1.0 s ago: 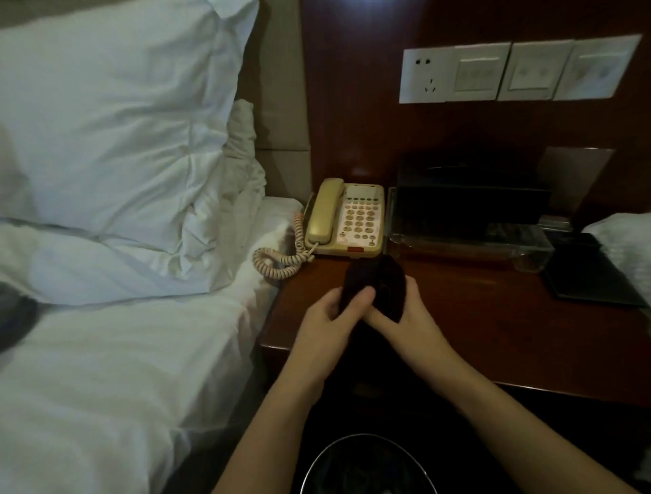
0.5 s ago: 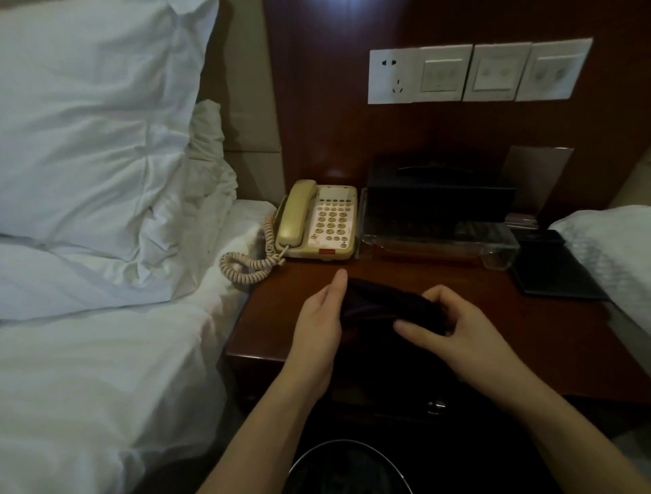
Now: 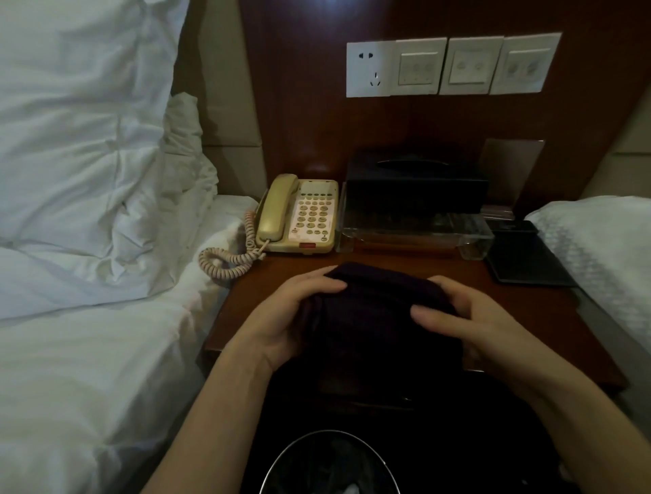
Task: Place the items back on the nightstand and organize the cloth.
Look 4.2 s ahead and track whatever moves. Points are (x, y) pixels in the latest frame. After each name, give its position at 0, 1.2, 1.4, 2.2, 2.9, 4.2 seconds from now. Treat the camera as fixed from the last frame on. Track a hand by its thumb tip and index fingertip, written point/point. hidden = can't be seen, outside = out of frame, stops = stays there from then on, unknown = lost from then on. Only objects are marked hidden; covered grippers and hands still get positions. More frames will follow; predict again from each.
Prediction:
dark purple cloth: (378, 326) (402, 324) (399, 333) (430, 328) (427, 354) (461, 349)
left hand: (349, 293)/(370, 278) (367, 302)/(374, 293) (354, 287)/(354, 282) (368, 289)/(361, 284) (446, 325)/(448, 312) (383, 257)/(398, 331)
right hand: (408, 309)/(395, 295) (440, 277)/(421, 281) (446, 289)/(450, 252) (524, 287)/(513, 277) (466, 288)/(428, 292) (549, 277)/(500, 336)

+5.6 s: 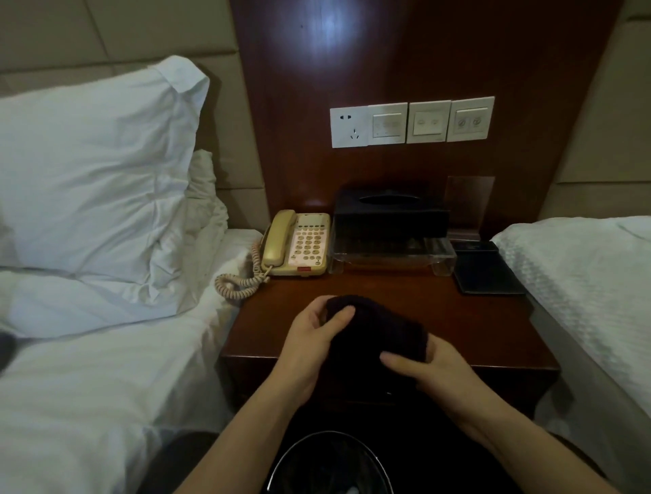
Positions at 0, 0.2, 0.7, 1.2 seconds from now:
dark purple cloth: (374, 339) (343, 338) (277, 326) (271, 326)
left hand: (351, 310)/(352, 301) (314, 307)/(314, 304) (258, 322)/(247, 283) (265, 335)/(261, 300)
right hand: (382, 350)/(377, 328) (366, 315)/(354, 312) (292, 323)/(300, 290) (282, 329)/(289, 299)

